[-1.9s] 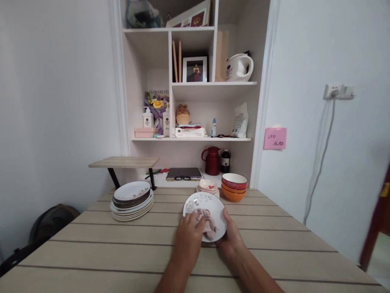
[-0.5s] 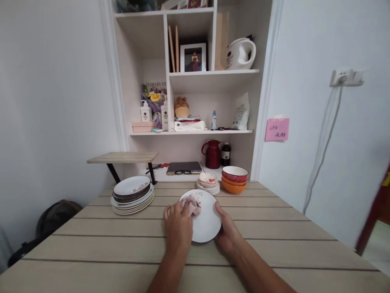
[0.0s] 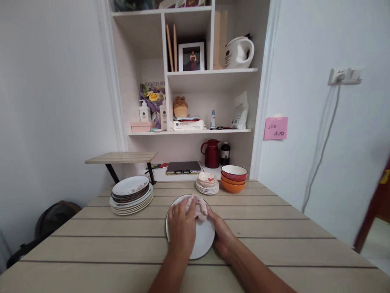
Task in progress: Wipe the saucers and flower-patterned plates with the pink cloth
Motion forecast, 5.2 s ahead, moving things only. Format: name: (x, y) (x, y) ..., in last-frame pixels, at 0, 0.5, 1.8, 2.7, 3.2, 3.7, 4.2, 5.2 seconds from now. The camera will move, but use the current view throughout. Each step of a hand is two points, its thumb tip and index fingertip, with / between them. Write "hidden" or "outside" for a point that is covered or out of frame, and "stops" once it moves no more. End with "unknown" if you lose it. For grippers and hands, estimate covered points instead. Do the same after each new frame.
white flower-patterned plate: (191, 226) (203, 210) (199, 216) (200, 214) (197, 221) (193, 222) (203, 212) (195, 221)
pink cloth: (199, 208) (204, 214) (206, 219) (204, 216) (191, 207) (203, 213) (197, 211) (204, 216)
left hand: (190, 215)/(196, 199) (195, 221)/(202, 206) (208, 225)/(214, 220) (201, 220)/(207, 212) (188, 212)/(191, 204) (197, 217)/(204, 207) (193, 215)/(196, 208) (198, 219)/(205, 207)
right hand: (205, 205)/(194, 208) (217, 201)/(206, 204) (212, 201)/(201, 207) (213, 202)/(202, 206) (209, 204)/(199, 208) (206, 205)/(196, 209) (217, 201)/(207, 204) (208, 204)/(198, 208)

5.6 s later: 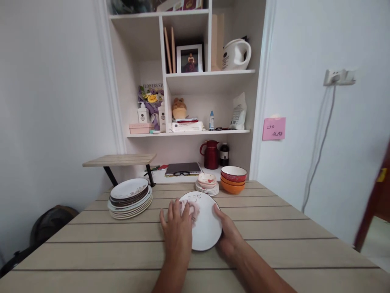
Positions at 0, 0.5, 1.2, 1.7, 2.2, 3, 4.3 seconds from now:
white flower-patterned plate: (199, 221) (204, 212) (194, 224) (194, 225) (203, 215) (198, 222) (194, 222)
pink cloth: (191, 212) (206, 217) (194, 215) (205, 222) (200, 219) (195, 216) (211, 227)
left hand: (187, 215)/(190, 204) (202, 224)/(211, 212) (187, 219)/(191, 206) (195, 225)/(207, 212) (192, 224)/(200, 211) (186, 221)/(194, 207) (204, 227)/(212, 216)
right hand: (211, 205)/(200, 209) (218, 200)/(205, 204) (208, 205)/(195, 210) (208, 205)/(194, 209) (218, 202)/(204, 205) (212, 205)/(200, 209) (207, 207)/(199, 213)

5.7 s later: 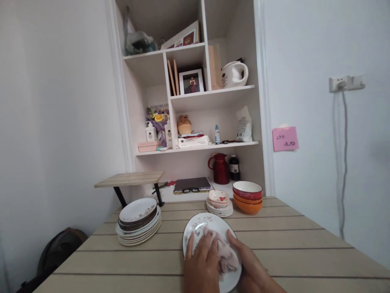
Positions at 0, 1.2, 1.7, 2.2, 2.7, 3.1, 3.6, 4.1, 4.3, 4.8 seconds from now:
white flower-patterned plate: (212, 252) (216, 244) (216, 255) (199, 245) (215, 257) (208, 250) (219, 261) (202, 248) (210, 253) (202, 247)
pink cloth: (222, 253) (228, 248) (227, 258) (204, 249) (205, 255) (215, 244) (208, 246) (206, 259) (203, 264) (213, 245)
left hand: (215, 254)/(221, 241) (179, 229)/(184, 221) (199, 243)/(209, 240) (186, 239)/(196, 232) (194, 239)/(211, 239) (189, 237)/(206, 233) (197, 240)/(215, 240) (185, 237)/(203, 234) (192, 239)/(211, 241) (185, 237)/(201, 231)
right hand: (223, 232)/(212, 238) (229, 228)/(216, 228) (230, 228)/(228, 225) (212, 255)/(207, 233) (216, 267)/(201, 253) (230, 256)/(214, 248) (221, 257)/(205, 246) (221, 271)/(204, 264) (213, 274)/(199, 262) (224, 254)/(211, 243)

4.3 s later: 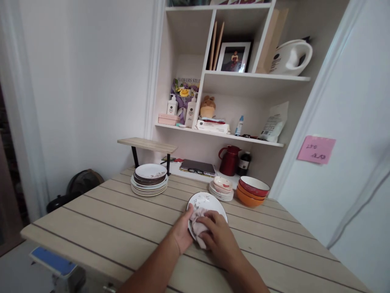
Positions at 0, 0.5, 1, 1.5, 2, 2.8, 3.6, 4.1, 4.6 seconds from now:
white flower-patterned plate: (207, 218) (201, 213) (210, 225) (200, 213) (211, 225) (213, 230) (213, 225) (198, 208) (198, 208)
pink cloth: (199, 224) (210, 214) (204, 217) (204, 221) (209, 211) (208, 212) (202, 218) (203, 216) (204, 215)
left hand: (194, 204)/(210, 210) (189, 201)/(202, 201) (198, 207)/(212, 211) (188, 200)/(203, 201) (200, 207)/(211, 209) (201, 208)/(213, 213) (199, 207)/(210, 208) (186, 198)/(197, 196) (186, 199)/(196, 198)
right hand: (205, 233)/(196, 221) (218, 223)/(209, 212) (214, 226)/(201, 216) (215, 231)/(202, 222) (218, 221)/(206, 209) (216, 222)/(204, 210) (214, 226)/(199, 219) (213, 226)/(200, 217) (210, 222)/(203, 219)

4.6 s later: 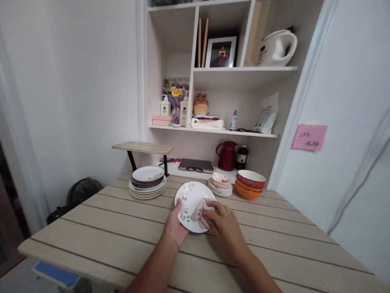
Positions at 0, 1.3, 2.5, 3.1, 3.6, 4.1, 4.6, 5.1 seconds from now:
white flower-patterned plate: (196, 207) (205, 218) (206, 220) (208, 222) (201, 214) (210, 226) (202, 214) (204, 216)
pink cloth: (203, 213) (195, 218) (208, 208) (197, 218) (206, 220) (203, 210) (209, 210) (195, 217)
left hand: (184, 199)/(194, 197) (192, 202)/(205, 205) (194, 204)/(205, 206) (195, 205)/(206, 208) (189, 202)/(202, 203) (197, 206)/(208, 209) (189, 201)/(201, 201) unknown
right hand: (209, 219)/(202, 217) (204, 228)/(194, 223) (212, 213)/(206, 207) (204, 225)/(196, 218) (209, 221)/(204, 214) (207, 217)/(202, 209) (212, 216)/(208, 208) (201, 224)/(195, 217)

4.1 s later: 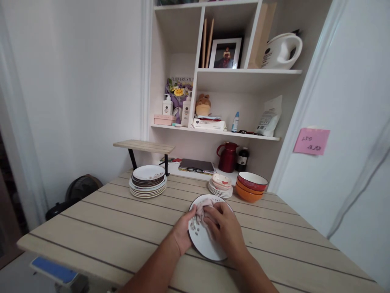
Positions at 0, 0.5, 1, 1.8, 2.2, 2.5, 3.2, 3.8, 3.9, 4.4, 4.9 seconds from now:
white flower-patterned plate: (211, 227) (203, 215) (204, 217) (206, 220) (216, 231) (213, 229) (214, 225) (202, 213) (206, 217) (196, 211) (205, 219)
pink cloth: (204, 211) (209, 211) (196, 217) (203, 211) (196, 219) (206, 207) (200, 214) (191, 223) (193, 220) (204, 214) (202, 203)
left hand: (198, 206)/(208, 209) (190, 201)/(202, 201) unknown
right hand: (207, 218)/(203, 210) (213, 216)/(209, 209) (201, 224)/(195, 217) (209, 217)/(204, 211) (200, 223)/(192, 220) (212, 211)/(206, 205) (206, 219)/(199, 210) (200, 231)/(193, 224) (199, 227)/(191, 221) (209, 212)/(202, 209) (208, 206)/(200, 196)

